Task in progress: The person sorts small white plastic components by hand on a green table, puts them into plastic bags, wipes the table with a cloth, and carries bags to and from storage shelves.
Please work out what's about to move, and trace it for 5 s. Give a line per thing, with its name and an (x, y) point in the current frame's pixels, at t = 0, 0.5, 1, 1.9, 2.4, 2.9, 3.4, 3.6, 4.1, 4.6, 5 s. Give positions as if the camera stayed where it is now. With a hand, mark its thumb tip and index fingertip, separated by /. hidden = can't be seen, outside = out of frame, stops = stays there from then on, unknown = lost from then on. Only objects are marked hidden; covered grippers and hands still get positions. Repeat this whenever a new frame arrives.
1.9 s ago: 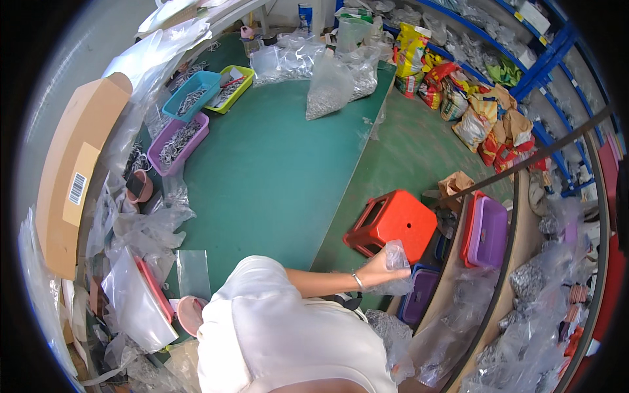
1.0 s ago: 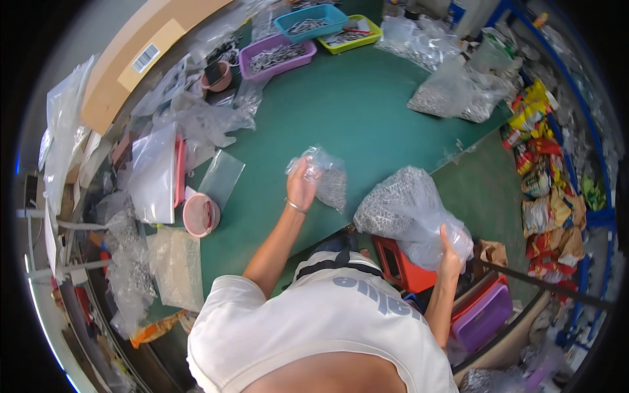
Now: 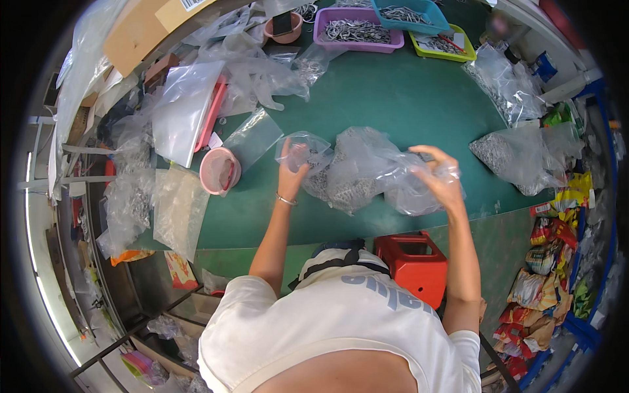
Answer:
small clear bag of metal parts: (313, 171) (299, 166) (289, 176) (286, 176) (287, 174) (289, 170) (289, 172) (292, 172) (291, 175) (296, 175) (298, 183)
large clear bag of metal parts: (358, 172) (336, 163) (336, 163) (336, 163) (336, 163) (336, 163) (336, 163) (336, 163) (330, 157) (334, 154) (339, 164)
clear bag of round metal washers: (418, 189) (424, 175) (419, 162) (425, 157) (419, 156) (421, 161) stops
left hand: (307, 161)/(292, 138) (287, 166)/(289, 163) (268, 158)/(267, 150) (274, 166)/(265, 157) (273, 168)/(277, 169) (259, 175)/(269, 168) (267, 161)/(273, 155) (264, 167)/(277, 158) (308, 178)/(275, 157) (262, 159)/(265, 156) (349, 213)/(352, 213)
right hand: (414, 166)/(415, 152) (464, 133)/(453, 130) (473, 115)/(460, 109) (431, 201)/(448, 189) (431, 169)/(439, 167) (437, 194)/(436, 192) (427, 197)/(427, 199) (431, 193)/(427, 197) (329, 186)/(352, 158) (341, 179)/(338, 176) (360, 233)/(362, 228)

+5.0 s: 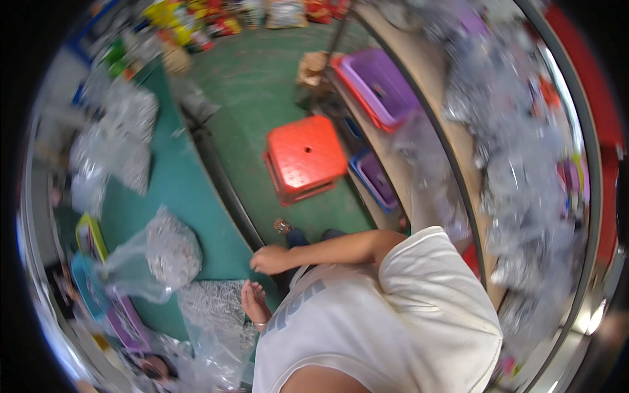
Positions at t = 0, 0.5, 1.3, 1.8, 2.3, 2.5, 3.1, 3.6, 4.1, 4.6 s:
clear bag of round metal washers: (169, 253) (169, 253) (169, 253) (169, 253) (169, 253) (169, 253) (169, 253) (169, 257) (178, 248) (181, 247)
nearly empty clear bag of metal parts: hidden (426, 181) (426, 181) (426, 180) (401, 210) (356, 239) (238, 334) hidden hidden hidden
left hand: (247, 289)/(248, 282) (329, 267)/(331, 265) (324, 294)/(324, 293) (325, 294)/(324, 292) (349, 267)/(337, 253) (351, 258)/(324, 228) (255, 336)/(254, 332) (167, 285)/(162, 283) (189, 306)/(187, 331) (205, 312)/(204, 336)
right hand: (259, 271)/(256, 270) (407, 243)/(416, 240) (415, 237)/(418, 233) (422, 179)/(438, 179) (419, 215)/(415, 211) (370, 237)/(362, 232) (177, 267)/(148, 227) (166, 271)/(160, 261) (150, 255)/(151, 252) (155, 261)/(154, 258)

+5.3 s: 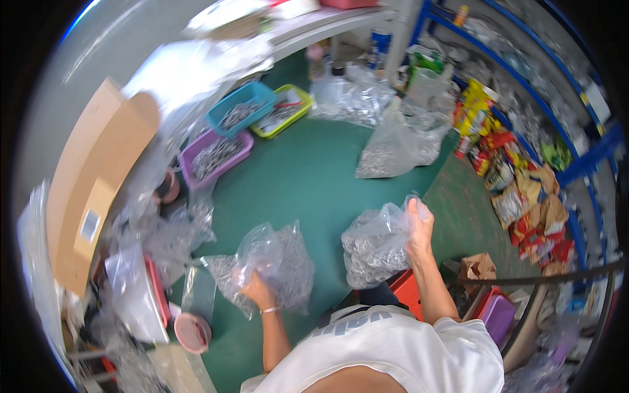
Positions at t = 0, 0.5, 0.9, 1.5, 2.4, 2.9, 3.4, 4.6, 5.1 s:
small clear bag of metal parts: (226, 277) (388, 166) hidden hidden hidden hidden hidden hidden hidden
large clear bag of metal parts: (282, 270) (430, 207) (508, 181) (533, 193) (568, 252) (568, 274) hidden (568, 340) (566, 354)
clear bag of round metal washers: (376, 246) (461, 248) (497, 240) (502, 269) (557, 306) (574, 325) (580, 344) hidden (562, 379)
left hand: (252, 266)/(245, 262) (412, 189)/(402, 176) (506, 154)/(506, 149) (538, 178)/(537, 176) (572, 241)/(572, 239) (573, 264)/(573, 264) (574, 288)/(574, 288) (572, 336)/(572, 336) (571, 350)/(571, 350)
right hand: (413, 201)/(410, 211) (493, 229)/(488, 234) (523, 248)/(519, 246) (521, 288)/(516, 288) (566, 321)/(563, 319) (579, 335)/(578, 333) unknown

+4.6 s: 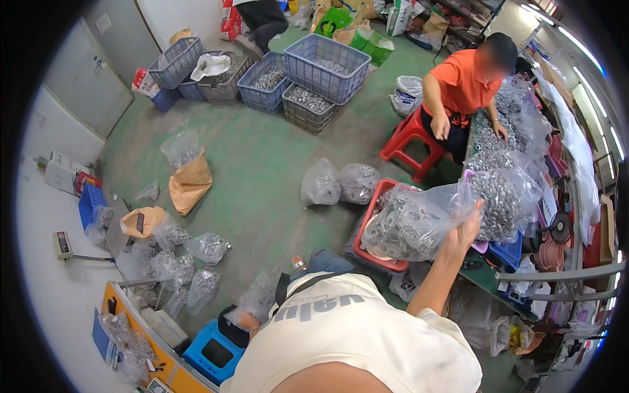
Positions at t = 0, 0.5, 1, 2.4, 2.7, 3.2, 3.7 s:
large clear bag of metal parts: (258, 300) (225, 238) (228, 210) (267, 149) (234, 183) (202, 214) (201, 180)
clear bag of round metal washers: (408, 223) (378, 189) (366, 174) (359, 205) (353, 195) (361, 157) (315, 142)
left hand: (246, 312)/(249, 313) (206, 248)/(207, 249) (208, 210)/(209, 212) (249, 144)/(249, 144) (215, 185)/(217, 187) (193, 224)/(192, 225) (189, 194)/(187, 195)
right hand: (481, 200)/(472, 209) (438, 174)/(427, 171) (431, 161)/(421, 163) (400, 201)/(395, 207) (387, 181)/(385, 185) (393, 163)/(388, 149) (353, 132)/(348, 130)

